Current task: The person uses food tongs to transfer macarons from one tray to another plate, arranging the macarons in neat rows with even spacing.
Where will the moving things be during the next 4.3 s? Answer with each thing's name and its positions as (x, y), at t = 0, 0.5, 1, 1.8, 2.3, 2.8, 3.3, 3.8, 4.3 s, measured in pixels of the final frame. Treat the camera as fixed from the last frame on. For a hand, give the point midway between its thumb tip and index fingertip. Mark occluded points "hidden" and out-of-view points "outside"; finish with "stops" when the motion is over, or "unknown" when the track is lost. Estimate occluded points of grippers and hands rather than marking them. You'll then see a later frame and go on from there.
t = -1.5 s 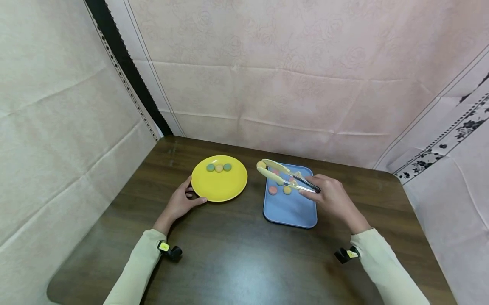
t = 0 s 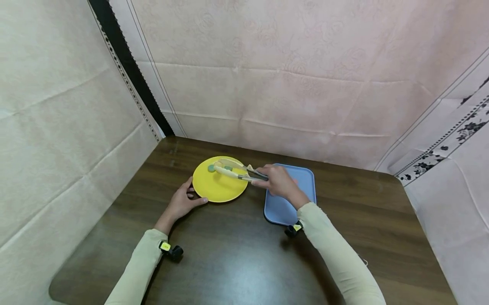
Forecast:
cream-tipped food tongs: (241, 173) (235, 174) (233, 178) (255, 169) (291, 176) (307, 189) (313, 201) stops
yellow macaron: (217, 165) (212, 170) (212, 174) stops
right hand: (251, 177) (244, 180) (242, 182) (264, 175) (301, 183) (318, 196) (322, 208) stops

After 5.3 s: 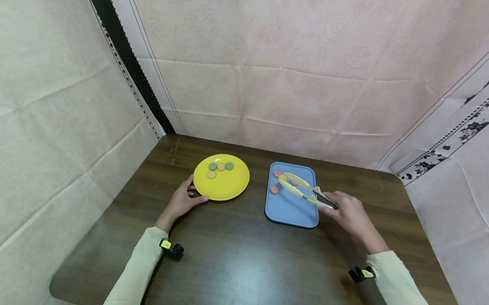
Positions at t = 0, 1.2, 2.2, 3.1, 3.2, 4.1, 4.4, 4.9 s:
cream-tipped food tongs: (308, 191) (273, 170) (246, 174) (243, 178) (243, 178) (279, 176) (291, 183) (301, 195)
yellow macaron: (283, 178) (247, 159) (223, 167) (221, 173) stops
right hand: (319, 200) (284, 177) (255, 180) (251, 184) (251, 184) (288, 183) (302, 191) (312, 202)

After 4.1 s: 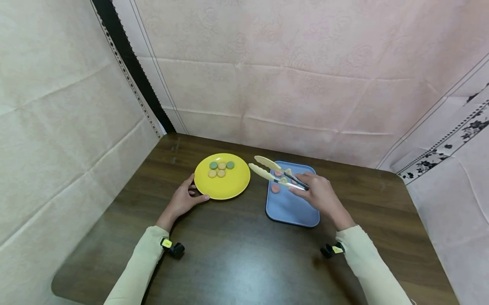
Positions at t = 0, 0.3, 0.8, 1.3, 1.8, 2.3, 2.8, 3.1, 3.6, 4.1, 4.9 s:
cream-tipped food tongs: (280, 175) (292, 182) (302, 194) (303, 201) (301, 202) (300, 202) (303, 197) (303, 187) (290, 179) (274, 173) (256, 176)
pink macaron: (276, 188) (276, 188) (276, 188) (276, 188) (276, 188) (277, 187) (277, 183) (277, 172) (264, 166) (249, 162) (233, 167)
right hand: (289, 183) (303, 190) (314, 201) (313, 208) (311, 208) (311, 208) (314, 204) (314, 196) (301, 187) (284, 180) (265, 181)

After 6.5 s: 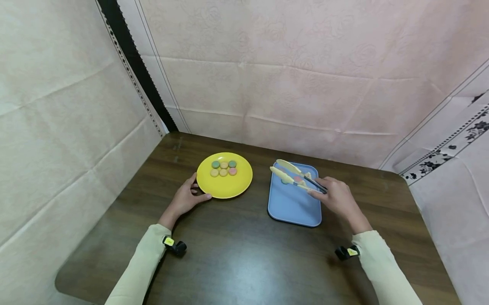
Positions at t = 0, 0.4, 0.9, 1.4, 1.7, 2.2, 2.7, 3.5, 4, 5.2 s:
cream-tipped food tongs: (299, 179) (310, 185) (321, 192) (321, 194) (320, 194) (320, 192) (308, 179) (270, 176) (248, 178) (237, 186)
pink macaron: (298, 180) (298, 180) (298, 180) (298, 180) (298, 180) (297, 178) (282, 164) (245, 163) (223, 169) (216, 179)
right hand: (309, 185) (320, 194) (330, 201) (330, 203) (330, 202) (329, 201) (318, 188) (280, 183) (257, 186) (247, 191)

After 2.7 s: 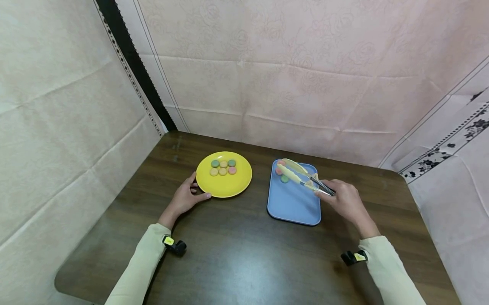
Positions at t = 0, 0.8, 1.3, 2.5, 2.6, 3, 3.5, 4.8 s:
cream-tipped food tongs: (307, 178) (270, 175) (248, 178) (236, 185) (237, 185) (248, 179) (279, 177) (308, 193)
pink macaron: (281, 163) (244, 162) (223, 168) (215, 178) stops
right hand: (317, 187) (279, 182) (257, 185) (246, 190) (247, 190) (257, 187) (289, 184) (317, 202)

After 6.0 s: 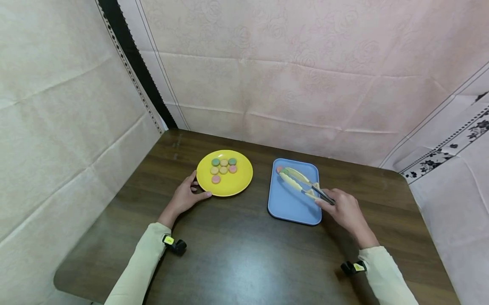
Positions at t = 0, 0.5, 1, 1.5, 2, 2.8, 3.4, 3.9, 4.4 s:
cream-tipped food tongs: (306, 186) (293, 179) (271, 178) (256, 181) (249, 183) (256, 182) (289, 181) (304, 182) (302, 184)
green macaron: (283, 171) (268, 166) (247, 167) (232, 172) (227, 175) stops
right hand: (317, 196) (302, 188) (281, 187) (264, 187) (259, 190) (266, 188) (299, 188) (313, 190) (312, 192)

